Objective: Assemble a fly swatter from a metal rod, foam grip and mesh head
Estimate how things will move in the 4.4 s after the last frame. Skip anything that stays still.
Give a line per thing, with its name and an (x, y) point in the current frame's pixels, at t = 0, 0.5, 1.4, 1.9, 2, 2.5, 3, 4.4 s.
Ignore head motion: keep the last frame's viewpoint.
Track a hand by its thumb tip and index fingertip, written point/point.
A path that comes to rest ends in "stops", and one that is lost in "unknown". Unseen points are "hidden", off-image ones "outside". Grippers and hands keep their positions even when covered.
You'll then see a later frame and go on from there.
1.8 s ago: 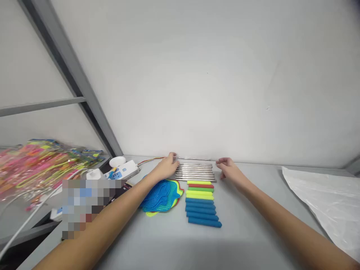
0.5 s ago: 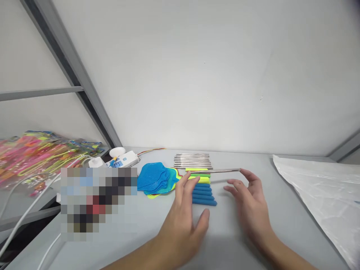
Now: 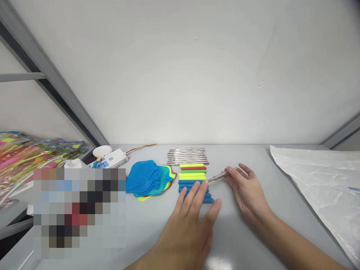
telescopic metal rod: (218, 177) (243, 181) (247, 188) (247, 191) (248, 191) (245, 187) (249, 194) (218, 194)
blue foam grip: (206, 200) (201, 199) (202, 216) (212, 222) (212, 229) (198, 222) (187, 235) (198, 223)
left hand: (204, 229)/(221, 204) (198, 211)/(204, 205) (199, 222)/(202, 214) (207, 230)/(204, 229) (210, 235)/(208, 230) (202, 211)/(196, 218) (205, 221)/(207, 232) (209, 227)/(214, 220)
right hand: (229, 167)/(239, 163) (239, 160)/(242, 157) (235, 172)/(232, 161) (232, 169)/(230, 162) (233, 169)/(231, 161) (237, 181)/(224, 163) (240, 171)/(235, 160) (222, 176)/(223, 162)

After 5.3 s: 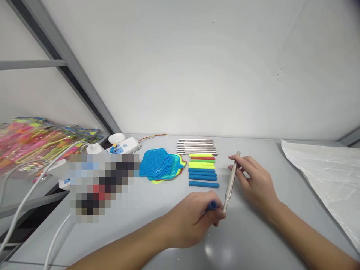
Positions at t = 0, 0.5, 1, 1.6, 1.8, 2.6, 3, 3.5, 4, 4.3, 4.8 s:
telescopic metal rod: (231, 183) (233, 189) (255, 156) (259, 158) (261, 158) (214, 145) (203, 155) (206, 151) (221, 145) (216, 148) (222, 157)
blue foam grip: (210, 207) (220, 224) (206, 199) (187, 183) (183, 189) (186, 200) (190, 194) (193, 188) (194, 188) (193, 188) (196, 191)
left hand: (224, 211)/(220, 221) (232, 232)/(226, 236) (220, 203)/(218, 208) (182, 178)/(185, 208) (175, 188)/(179, 217) (206, 205)/(204, 201) (198, 188)/(205, 192) (196, 171)/(205, 189) (199, 175)/(208, 186) (201, 175)/(207, 185) (205, 177)/(213, 187)
right hand: (236, 167)/(228, 159) (235, 169)/(225, 163) (235, 170)/(231, 176) (235, 172)/(230, 176) (235, 172)/(231, 177) (199, 158)/(198, 168) (204, 149)/(200, 163) (202, 152)/(199, 163) (212, 152)/(207, 161) (201, 166)/(199, 173) (231, 139)/(220, 146)

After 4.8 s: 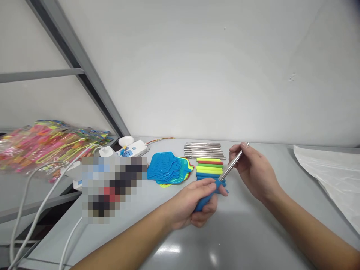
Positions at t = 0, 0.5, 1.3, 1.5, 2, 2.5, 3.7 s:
telescopic metal rod: (233, 163) (228, 167) (225, 166) (218, 169) (216, 177) (215, 179) (214, 189)
blue foam grip: (207, 197) (210, 188) (193, 176) (194, 165) (194, 171) (191, 177) (197, 190)
left hand: (216, 183)/(224, 193) (213, 181)/(221, 194) (178, 150)/(214, 161) (173, 152)/(199, 157) (177, 160)/(190, 168) (178, 156)/(187, 159) (190, 160)/(204, 180)
right hand: (243, 144)/(231, 151) (232, 151)/(226, 163) (228, 162)/(229, 166) (226, 173)/(225, 174) (221, 181)/(215, 190) (218, 181)/(228, 195) (215, 192)/(230, 203)

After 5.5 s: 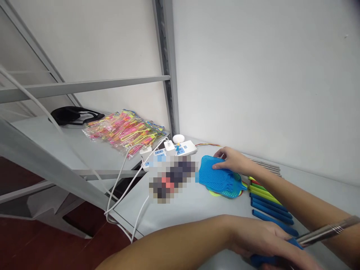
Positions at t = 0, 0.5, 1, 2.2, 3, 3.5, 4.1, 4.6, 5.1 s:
telescopic metal rod: (318, 235) (305, 223) (299, 214) (301, 218) (298, 218) (308, 226) (290, 236) (301, 226) (318, 231)
blue foam grip: (274, 253) (268, 242) (271, 239) (274, 241) (272, 244) (281, 258) (265, 264) (261, 262) (266, 265)
blue mesh swatter head: (214, 173) (353, 163) outside outside outside outside (359, 212) outside outside
left hand: outside (288, 215)/outside (290, 219)/(315, 248) (293, 219)/(314, 248) (290, 219)/(307, 245) (304, 228)/(322, 262) (304, 222)/(299, 244) (302, 222)/(296, 243) (311, 234)/(299, 254)
right hand: (212, 167)/(215, 159) (350, 160)/outside (342, 192)/(332, 204) (341, 196)/(334, 208) (342, 200)/(340, 214) (338, 204)/(350, 235) (318, 217)/(334, 245) (343, 203)/outside (351, 202)/(357, 226)

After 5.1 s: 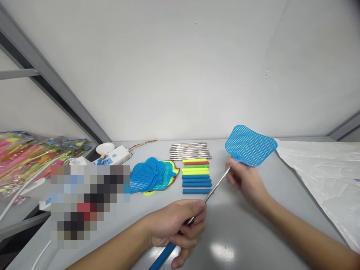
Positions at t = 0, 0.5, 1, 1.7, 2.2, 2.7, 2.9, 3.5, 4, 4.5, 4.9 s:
telescopic metal rod: (211, 194) (220, 193) (234, 180) (229, 180) (238, 172) (236, 174) (236, 170) (248, 162) (267, 155) (271, 151) (280, 147)
blue foam grip: (165, 254) (167, 252) (160, 251) (158, 248) (155, 247) (154, 246) (155, 244) (153, 233) (135, 231) hidden hidden
blue mesh swatter head: (250, 146) (273, 145) (317, 113) (303, 120) (324, 102) (318, 110) (317, 107) outside outside outside outside
left hand: (205, 200)/(198, 222) (207, 202)/(200, 226) (206, 203)/(197, 226) (202, 200)/(197, 224) (202, 198)/(191, 218) (201, 198)/(198, 222) (199, 196)/(190, 216) (194, 194)/(186, 215) (192, 198)/(179, 216) (192, 192)/(183, 196) (189, 187)/(180, 195)
right hand: (228, 161)/(233, 176) (218, 174)/(234, 195) (260, 138)/(270, 159) (226, 164)/(237, 187) (253, 139)/(261, 158) (232, 155)/(237, 176) (235, 152)/(240, 172) (272, 127)/(276, 145) (302, 120)/(302, 138) (272, 135)/(271, 156) (293, 126)/(292, 146)

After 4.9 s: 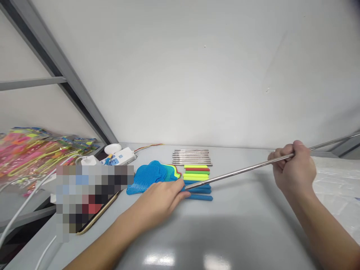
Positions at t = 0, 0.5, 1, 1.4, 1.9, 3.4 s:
telescopic metal rod: (276, 160) (271, 163) (260, 168) (255, 170) (242, 179) (215, 210)
blue mesh swatter head: outside (358, 116) (341, 120) (336, 130) (297, 133) (246, 182)
left hand: (189, 193)/(180, 199) (189, 195)/(181, 203) (198, 204)/(193, 214) (194, 202)/(190, 214) (207, 215)/(198, 235) (210, 213)/(202, 234)
right hand: (289, 142)/(289, 160) (279, 148)/(280, 164) (242, 165)/(228, 180) (276, 146)/(257, 147) (240, 163)/(226, 168) (226, 182)/(201, 185)

